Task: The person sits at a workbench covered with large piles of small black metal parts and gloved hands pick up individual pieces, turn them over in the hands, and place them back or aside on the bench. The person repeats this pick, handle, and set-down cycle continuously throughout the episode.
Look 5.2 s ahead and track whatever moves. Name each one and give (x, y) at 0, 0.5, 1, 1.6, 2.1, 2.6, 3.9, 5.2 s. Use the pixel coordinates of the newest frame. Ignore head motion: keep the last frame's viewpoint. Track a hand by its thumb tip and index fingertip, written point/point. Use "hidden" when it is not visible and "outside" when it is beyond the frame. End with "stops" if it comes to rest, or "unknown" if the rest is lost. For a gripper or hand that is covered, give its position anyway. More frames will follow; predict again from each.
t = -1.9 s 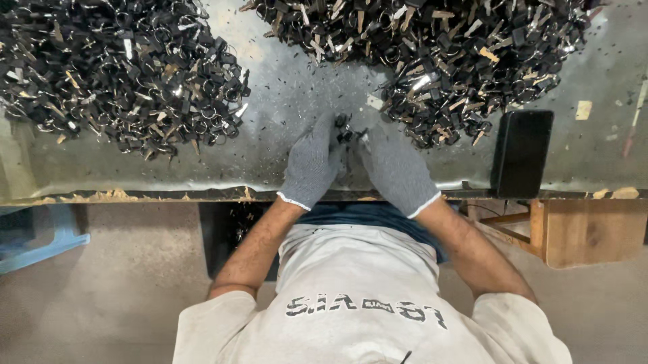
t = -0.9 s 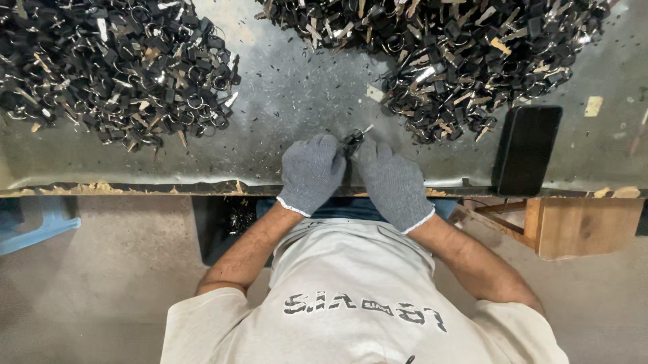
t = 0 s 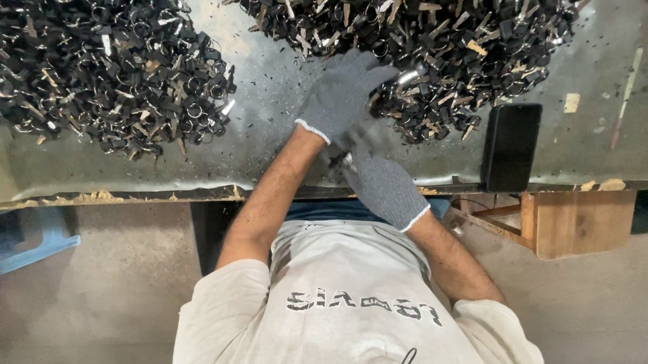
black-headed keys on a ring: hidden hidden (360, 136) (352, 124) (348, 122) (354, 128) (346, 126) (350, 123)
small metal hand tool: (345, 160) (347, 159) (357, 148) (350, 138) (356, 131) (344, 147) hidden (346, 143)
left hand: (369, 96)/(388, 72) (348, 108)/(360, 82) (347, 145)/(350, 132) (334, 151)/(338, 136) (337, 149)/(335, 137) (335, 152)/(331, 145) (336, 152)/(337, 140) (334, 150)/(332, 137)
right hand: (350, 173)/(357, 145) (348, 170)/(357, 154) (358, 163)/(368, 155) (359, 146)/(360, 136) (351, 149)/(357, 122) (349, 157)/(357, 143) (361, 158)/(363, 142) (351, 153)/(363, 140)

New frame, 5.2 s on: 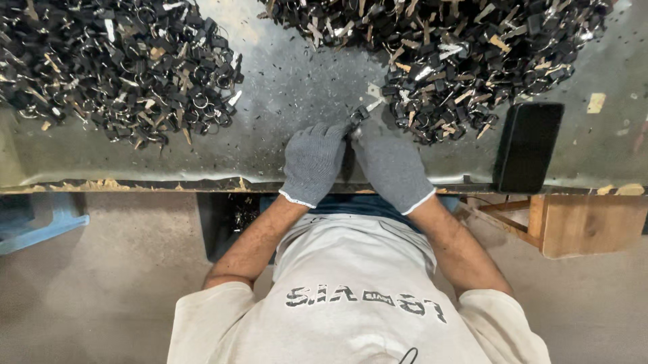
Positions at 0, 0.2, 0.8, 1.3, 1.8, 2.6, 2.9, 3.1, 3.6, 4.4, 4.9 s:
black-headed keys on a ring: (360, 115) (364, 124) (362, 124) (325, 109) hidden hidden hidden hidden hidden hidden hidden
black-headed keys on a ring: hidden hidden hidden hidden hidden (355, 120) (360, 127) (357, 127) (354, 142) (351, 136) (347, 119)
small metal hand tool: (355, 135) (362, 142) (356, 147) (360, 142) (366, 149) (368, 125) (364, 141) (363, 140) (360, 155) (363, 151) (364, 144)
left hand: (343, 142)/(342, 129) (340, 141)/(337, 131) (340, 148)/(351, 128) (312, 121)/(311, 105) (376, 99)/(381, 83) (350, 139)/(347, 130) (350, 140)/(341, 134) (353, 146)/(348, 139) (350, 140)/(368, 126) (347, 139)/(346, 104) (351, 139)/(339, 113)
right hand: (361, 146)/(374, 133) (364, 154)/(373, 131) (352, 162)/(361, 142) (364, 151)/(376, 131) (368, 163)/(380, 147) (362, 143)/(371, 120) (367, 154)/(374, 143) (368, 152)/(377, 139) (364, 169)/(375, 150) (366, 164)/(375, 134) (363, 156)/(375, 132)

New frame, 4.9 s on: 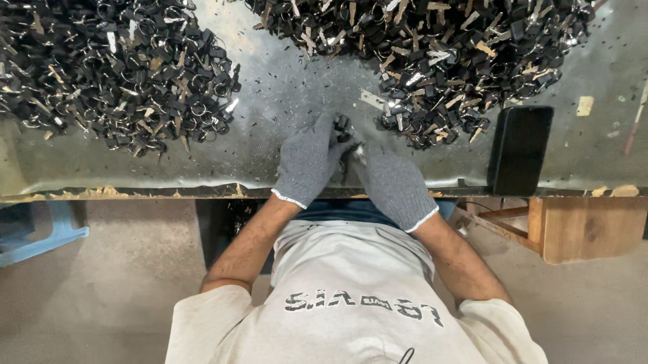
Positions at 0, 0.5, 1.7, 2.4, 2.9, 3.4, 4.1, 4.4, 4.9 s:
black-headed keys on a ring: (342, 127) (345, 130) (356, 127) (353, 134) (351, 126) hidden hidden hidden hidden
left hand: (346, 147)/(334, 122) (342, 153)/(344, 134) (337, 157)/(345, 137) (335, 155)/(333, 144) (335, 158)/(343, 135) (290, 117)/(283, 98) (358, 141)/(346, 118) (342, 148)/(340, 138) (342, 156)/(337, 144)
right hand: (358, 163)/(369, 139) (365, 162)/(369, 141) (361, 161)/(368, 152) (363, 166)/(370, 141) (347, 168)/(356, 157) (359, 158)/(367, 140) (366, 163)/(377, 144) (356, 154)/(363, 144) (367, 163)/(372, 128)

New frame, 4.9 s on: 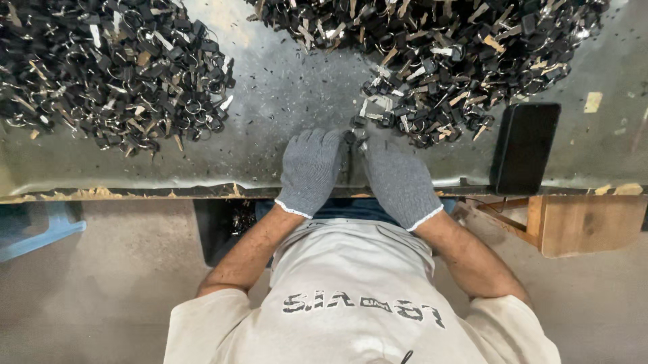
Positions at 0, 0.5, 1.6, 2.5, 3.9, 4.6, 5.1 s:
black-headed keys on a ring: (357, 128) (359, 128) (354, 132) (355, 121) (350, 128) (345, 134) hidden
left hand: (341, 151)/(335, 139) (340, 144)/(345, 121) (340, 162)/(344, 139) (339, 148)/(340, 136) (335, 147)/(336, 136) (334, 156)/(340, 134) (294, 105)/(287, 97)
right hand: (366, 159)/(372, 123) (363, 159)/(373, 128) (363, 168)/(370, 130) (364, 146)/(369, 134) (362, 154)/(368, 121) (346, 156)/(352, 135) (357, 158)/(371, 137)

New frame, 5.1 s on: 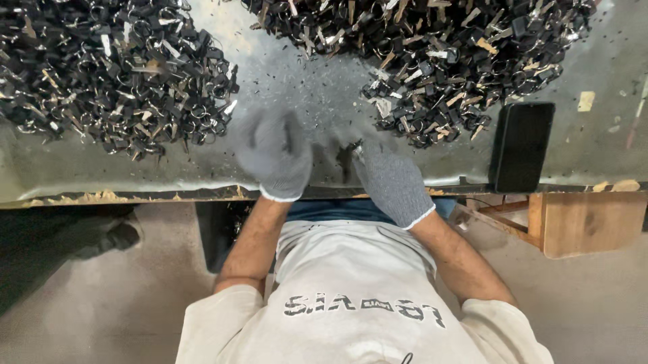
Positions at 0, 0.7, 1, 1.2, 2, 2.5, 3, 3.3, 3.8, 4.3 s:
black-headed keys on a ring: hidden (342, 119) (344, 122) (352, 123) (354, 127) (362, 136) (355, 130) (360, 126) (352, 125) (362, 125)
small metal hand tool: (357, 151) (361, 147) (349, 140) (350, 137) (356, 158) (362, 147) (351, 143) (352, 139) (354, 133) hidden
left hand: (295, 110)/(289, 103) (345, 141)/(335, 111) (338, 146)/(338, 135) (339, 146)/(338, 138) (333, 149)/(342, 122) (347, 138)/(363, 117) (338, 143)/(338, 133) (342, 150)/(346, 131) stops
right hand: (357, 162)/(371, 141) (358, 157)/(368, 142) (356, 149)/(364, 139) (362, 148)/(369, 140) (360, 169)/(369, 141) (360, 166)/(370, 155) (360, 150)/(364, 141) (365, 152)/(367, 141) (356, 147)/(367, 116) (349, 154)/(355, 135)

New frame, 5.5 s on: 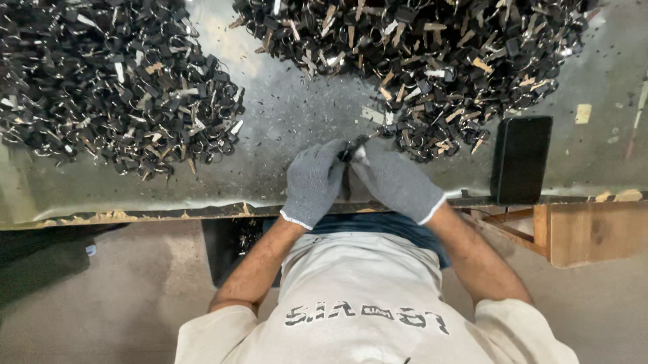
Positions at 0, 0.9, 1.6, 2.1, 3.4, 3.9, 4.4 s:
small metal hand tool: (359, 155) (367, 169) (360, 153) (357, 152) (365, 162) (359, 157) (362, 166)
left hand: (338, 166)/(343, 149) (364, 136)/(366, 121) (336, 159)/(341, 146) (342, 159)/(344, 147) (342, 164)/(339, 156) (348, 168)/(340, 168) (352, 140)/(362, 116)
right hand: (358, 167)/(369, 159) (366, 180)/(379, 169) (357, 166)/(369, 152) (363, 164)/(373, 154) (365, 176)/(376, 165) (374, 160)/(379, 142) (364, 179)/(375, 171)

